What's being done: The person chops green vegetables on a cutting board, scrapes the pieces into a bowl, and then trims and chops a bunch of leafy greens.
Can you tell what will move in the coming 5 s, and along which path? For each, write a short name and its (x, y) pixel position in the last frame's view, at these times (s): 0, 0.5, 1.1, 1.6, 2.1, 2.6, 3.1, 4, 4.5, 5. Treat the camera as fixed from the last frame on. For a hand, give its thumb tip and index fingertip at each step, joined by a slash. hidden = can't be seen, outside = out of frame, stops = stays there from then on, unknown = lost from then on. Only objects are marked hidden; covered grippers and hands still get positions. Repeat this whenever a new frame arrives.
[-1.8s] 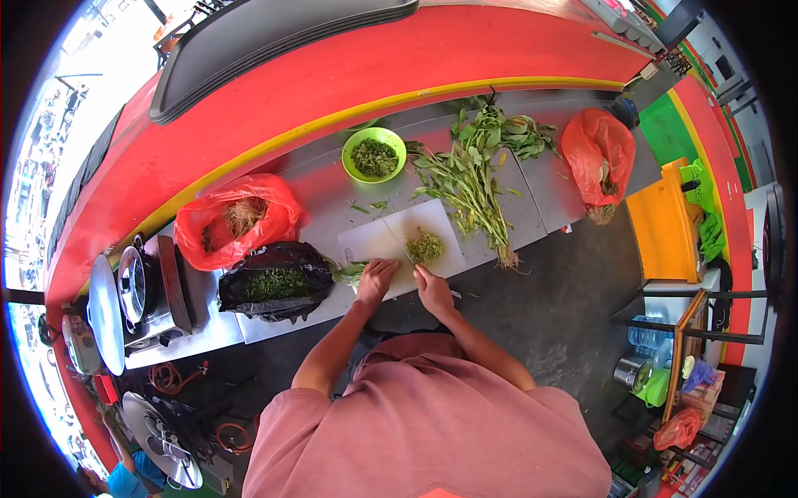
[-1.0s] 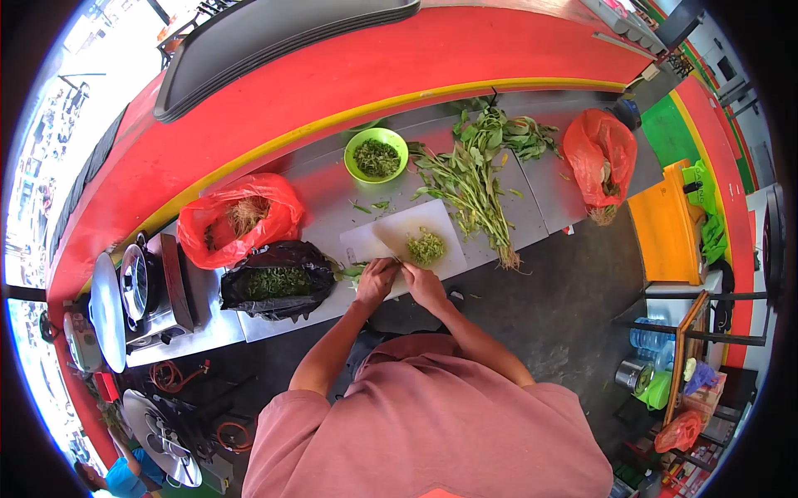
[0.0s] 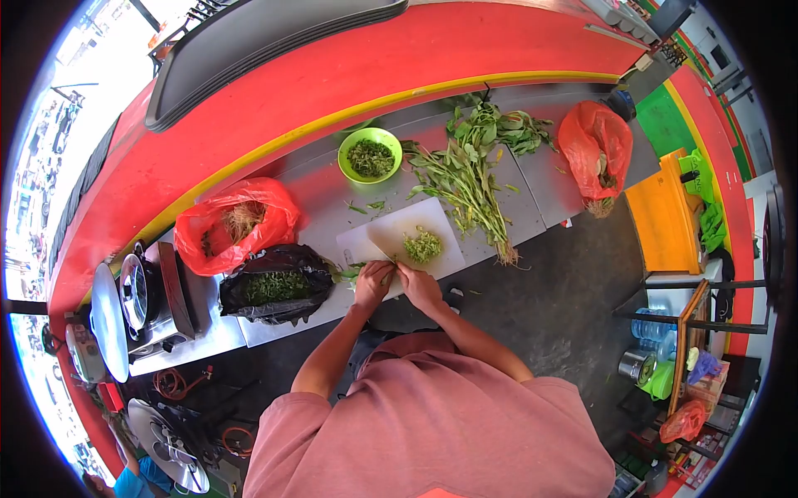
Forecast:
kitchen knife: (385, 247) (379, 250) (396, 250) (395, 247) (389, 245) (389, 245) (388, 243) (393, 251) (387, 253) (404, 245)
right hand: (400, 271)/(400, 262) (401, 271)/(400, 259) (413, 272)/(413, 264) (410, 274)/(410, 265) (403, 267)/(403, 258) (404, 268)/(404, 260) (402, 268)/(402, 258) (406, 274)/(406, 265) (406, 276)/(406, 264) (418, 265)/(419, 256)

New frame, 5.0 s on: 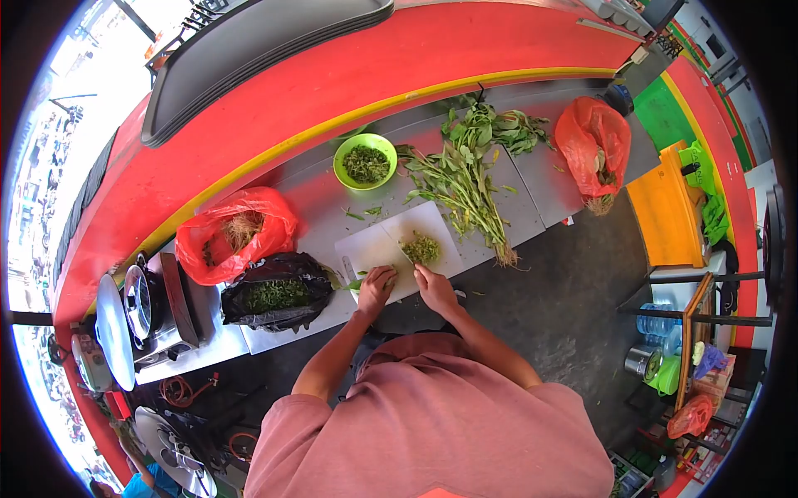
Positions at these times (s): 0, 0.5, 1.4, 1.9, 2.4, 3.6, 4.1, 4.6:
kitchen knife: (401, 250) (396, 266) (392, 263) (386, 259) (389, 265) (380, 257) (378, 266) (394, 251)
right hand: (415, 270)/(417, 261) (415, 288)/(414, 280) (410, 283)/(410, 278) (405, 282)/(405, 269) (406, 285)/(405, 277) (398, 279)/(398, 270) (403, 286)/(401, 273) (413, 277)/(413, 263)

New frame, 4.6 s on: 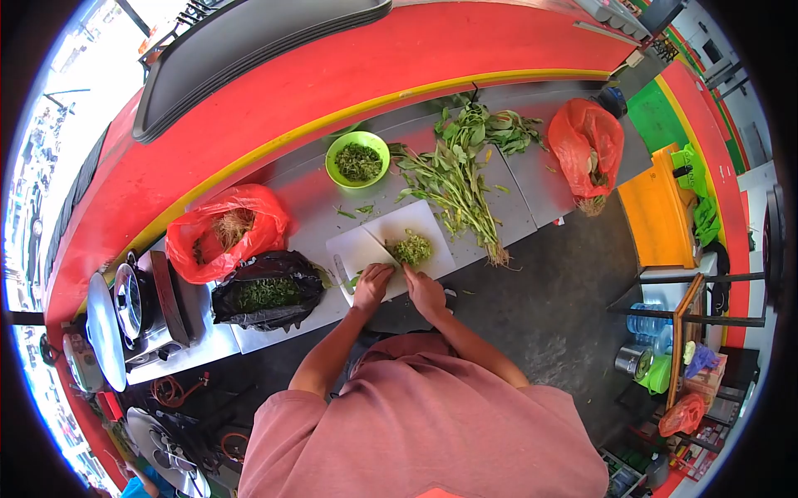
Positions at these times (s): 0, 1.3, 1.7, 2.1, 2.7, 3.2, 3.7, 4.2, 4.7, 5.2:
kitchen knife: (385, 250) (405, 250) (411, 244) (414, 248) (388, 267) (379, 257) (376, 255) (374, 254) (368, 257) (387, 253)
right hand: (404, 276)/(405, 262) (416, 271)/(414, 254) (414, 265)/(415, 248) (417, 266)/(417, 251) (405, 290)/(403, 278) (399, 280)/(396, 268) (395, 277)/(391, 267) (390, 276)/(388, 265) (393, 278)/(388, 264) (403, 275)/(402, 264)

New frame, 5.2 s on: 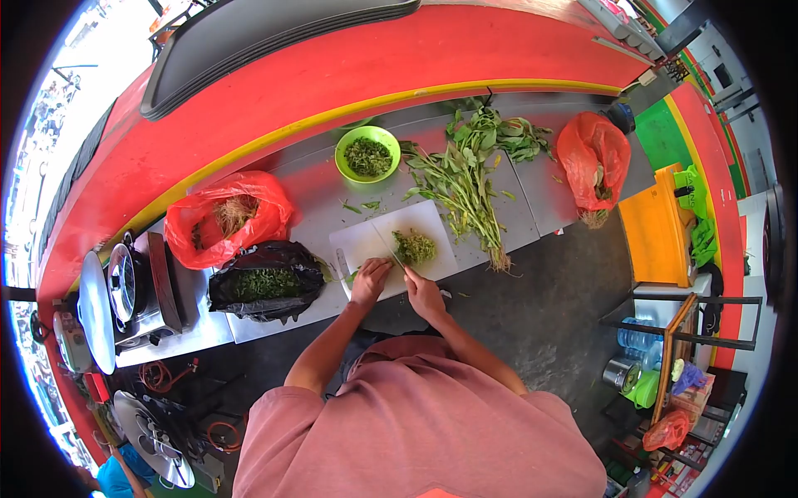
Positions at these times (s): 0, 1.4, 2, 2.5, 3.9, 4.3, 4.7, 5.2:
small bunch of leafy green stalks: (354, 275) (382, 259) (380, 263) stops
right hand: (406, 274)/(406, 263) (397, 271)/(395, 258) (396, 272)/(394, 260) (400, 278)/(398, 267) (399, 266)/(398, 253) (402, 279)/(401, 269) (399, 283)/(399, 271) (390, 270)/(389, 259)

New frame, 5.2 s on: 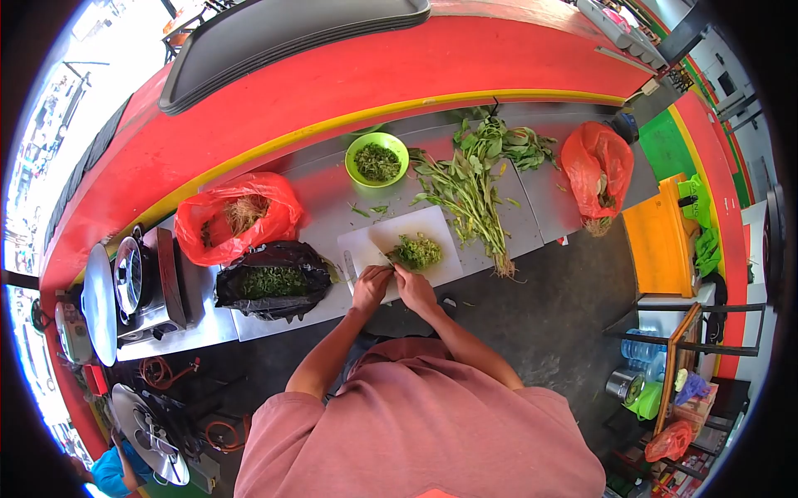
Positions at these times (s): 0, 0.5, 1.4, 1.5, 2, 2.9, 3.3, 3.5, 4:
kitchen knife: (384, 253) (384, 254) (388, 261) (385, 259) (404, 254) (389, 255) (383, 253) stops

